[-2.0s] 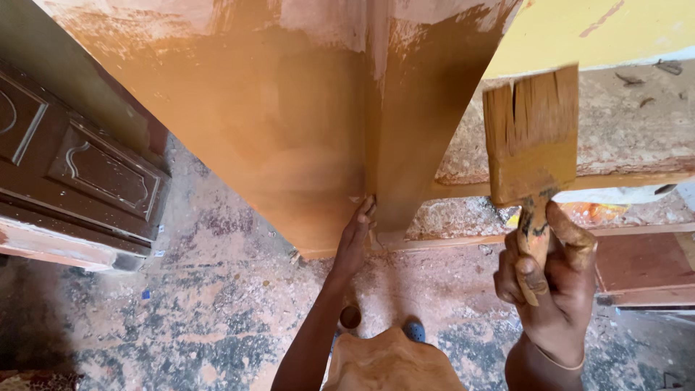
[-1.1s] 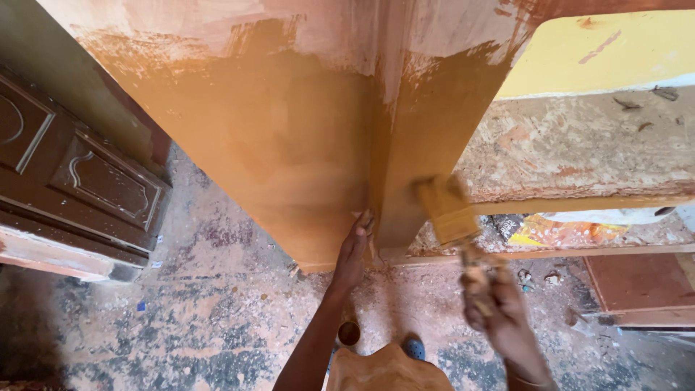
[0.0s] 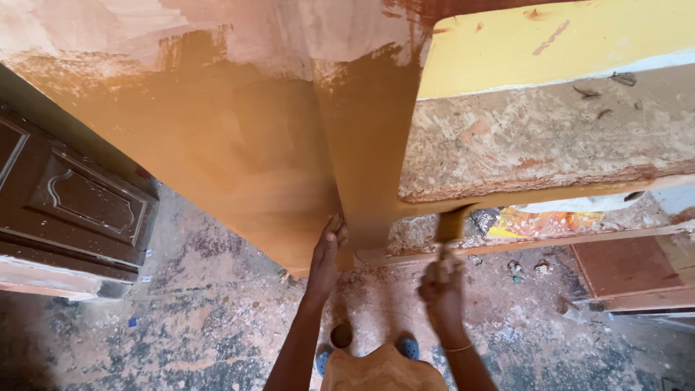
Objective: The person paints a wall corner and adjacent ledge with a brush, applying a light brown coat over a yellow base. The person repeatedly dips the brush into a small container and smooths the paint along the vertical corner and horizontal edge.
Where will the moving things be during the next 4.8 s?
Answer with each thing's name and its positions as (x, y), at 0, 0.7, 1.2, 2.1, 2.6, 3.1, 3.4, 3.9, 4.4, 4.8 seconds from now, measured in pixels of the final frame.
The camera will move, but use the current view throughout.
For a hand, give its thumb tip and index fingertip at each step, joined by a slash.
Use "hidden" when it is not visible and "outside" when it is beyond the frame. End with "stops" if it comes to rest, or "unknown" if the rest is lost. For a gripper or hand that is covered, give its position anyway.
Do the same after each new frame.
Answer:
wide paintbrush with wooden handle: (446, 242) (590, 259) (381, 281) (439, 256) (412, 237) (372, 261) (382, 290) (457, 232) (403, 223) (388, 277)
left hand: (329, 234)/(335, 216) (350, 243)/(336, 218) (344, 245)/(337, 221) (353, 251)/(341, 224) (315, 244)/(325, 220) (315, 237)/(334, 213) (320, 236)/(336, 214) stops
right hand: (447, 260)/(438, 250) (577, 279)/(585, 263) (417, 303)/(412, 278) (438, 289)/(442, 262) (429, 293)/(427, 254) (371, 291)/(372, 270) (385, 307)/(387, 295) (469, 299)/(472, 253) (410, 258)/(406, 227) (397, 297)/(389, 292)

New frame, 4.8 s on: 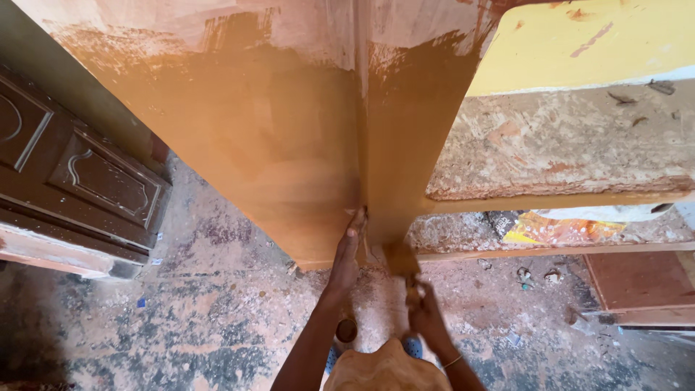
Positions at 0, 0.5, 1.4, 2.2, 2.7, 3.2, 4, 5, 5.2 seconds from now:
wide paintbrush with wooden handle: (407, 272) (440, 196) (527, 232) (521, 243) (462, 249) (635, 253) (568, 242) (511, 261) (483, 250)
left hand: (351, 229)/(361, 209) (350, 224)/(362, 205) (352, 223)/(358, 203) (359, 220)/(352, 199) (372, 222)/(358, 200) (376, 228)/(361, 202) (372, 233)/(360, 204) (358, 225)/(356, 205) (356, 226)/(356, 202)
right hand: (415, 292)/(407, 287) (442, 256)/(440, 232) (511, 272)/(522, 251) (530, 270)/(522, 255) (470, 281)/(463, 268) (640, 272)/(631, 260) (582, 267)/(566, 253) (512, 286)/(504, 270) (493, 274)/(475, 260)

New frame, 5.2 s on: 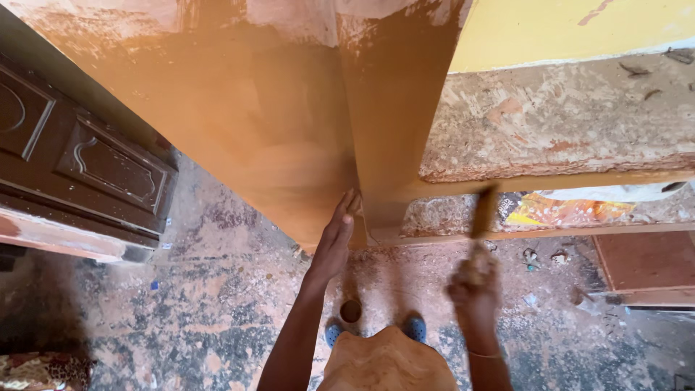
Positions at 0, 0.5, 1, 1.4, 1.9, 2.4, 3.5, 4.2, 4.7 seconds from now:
wide paintbrush with wooden handle: (479, 237) (424, 235) (444, 238) (393, 235) (402, 245) (390, 259) (427, 254) (388, 258) (456, 208)
left hand: (347, 215)/(349, 191) (286, 215)/(293, 191) (352, 212)/(358, 189) (337, 211)/(334, 184) (359, 215)/(361, 190) (360, 215)/(363, 194) (366, 223)/(363, 195) (357, 220)/(363, 199) (359, 217)/(366, 196)
right hand: (489, 261)/(471, 247) (436, 272)/(428, 247) (451, 261)/(438, 250) (396, 274)/(399, 246) (414, 268)/(408, 261) (398, 285)/(393, 275) (427, 280)/(429, 262) (393, 291)/(391, 269) (476, 279)/(465, 252)

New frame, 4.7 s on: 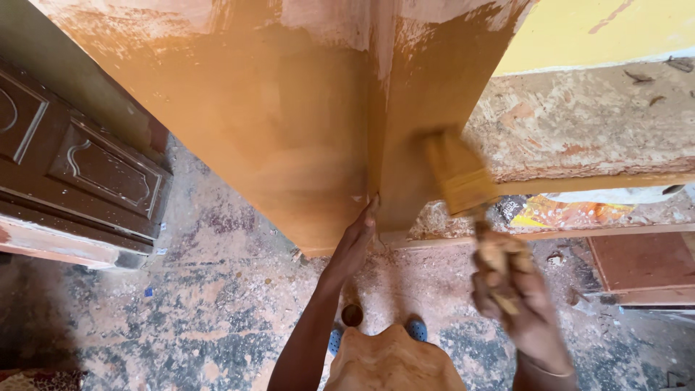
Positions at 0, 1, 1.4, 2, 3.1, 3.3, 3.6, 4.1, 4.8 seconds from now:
wide paintbrush with wooden handle: (474, 206) (465, 205) (395, 243) (500, 217) (468, 234) (462, 251) (565, 229) (493, 236) (411, 246)
left hand: (370, 218)/(375, 198) (371, 220)/(375, 199) (349, 217)/(350, 199) (368, 217)/(368, 197) (365, 218)/(364, 198) (364, 219)/(359, 199) (371, 223)/(360, 202) (371, 223)/(365, 202) (363, 224)/(365, 201)
right hand: (495, 275)/(483, 249) (468, 282)/(471, 246) (393, 273)/(394, 261) (482, 282)/(496, 260) (469, 270)/(477, 251) (475, 287)/(476, 265) (569, 254)/(559, 235) (503, 275)/(499, 254) (443, 276)/(429, 277)

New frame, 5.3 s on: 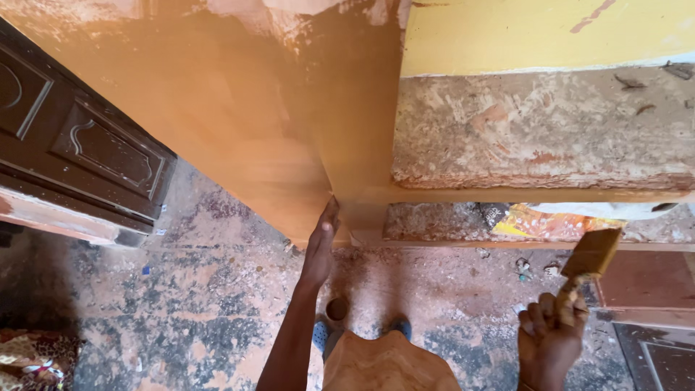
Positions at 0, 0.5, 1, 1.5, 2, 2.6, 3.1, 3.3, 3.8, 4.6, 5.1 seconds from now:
wide paintbrush with wooden handle: (578, 274) (336, 246) (476, 262) (359, 235) (372, 248) (417, 264) (364, 256) (411, 267) (359, 254) (379, 236) (332, 243)
left hand: (324, 222)/(330, 199) (254, 212)/(272, 187) (320, 211)/(336, 192) (251, 210)/(264, 188) (328, 215)/(335, 191) (336, 226)/(339, 203) (331, 226)/(340, 206) (336, 231)/(339, 207) (312, 220)/(324, 200) (264, 198)/(279, 159) (252, 191)/(265, 158)
right hand: (572, 296)/(566, 280) (352, 283)/(351, 259) (470, 281)/(465, 267) (370, 281)/(369, 251) (374, 271)/(374, 254) (402, 290)/(416, 270) (366, 287)/(370, 265) (406, 286)/(411, 272) (362, 296)/(367, 266) (378, 289)/(382, 252) (342, 282)/(342, 254)

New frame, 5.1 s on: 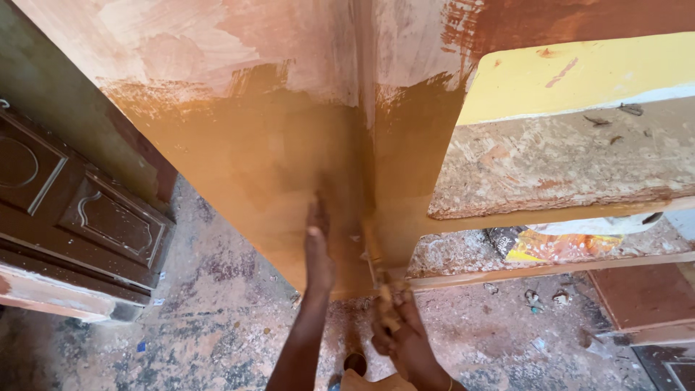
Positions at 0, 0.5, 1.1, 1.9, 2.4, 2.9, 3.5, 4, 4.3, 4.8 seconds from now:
wide paintbrush with wooden handle: (378, 269) (496, 252) (464, 237) (444, 182) (422, 274) (448, 220) (431, 249) (396, 277) (408, 282) (430, 268)
left hand: (311, 225)/(310, 198) (358, 237)/(368, 207) (334, 238)/(340, 208) (355, 243)/(365, 215) (351, 240)/(362, 213) (358, 243)/(367, 216) (362, 241)/(369, 214) (336, 238)/(347, 216) (348, 238)/(359, 218) (352, 239)/(361, 219)
right hand: (393, 305)/(388, 279) (498, 292)/(492, 266) (481, 282)/(465, 246) (455, 256)/(465, 206) (436, 305)/(426, 296) (464, 259)/(448, 247) (446, 296)/(438, 268) (400, 297)/(400, 283) (413, 311)/(411, 294) (427, 295)/(437, 278)

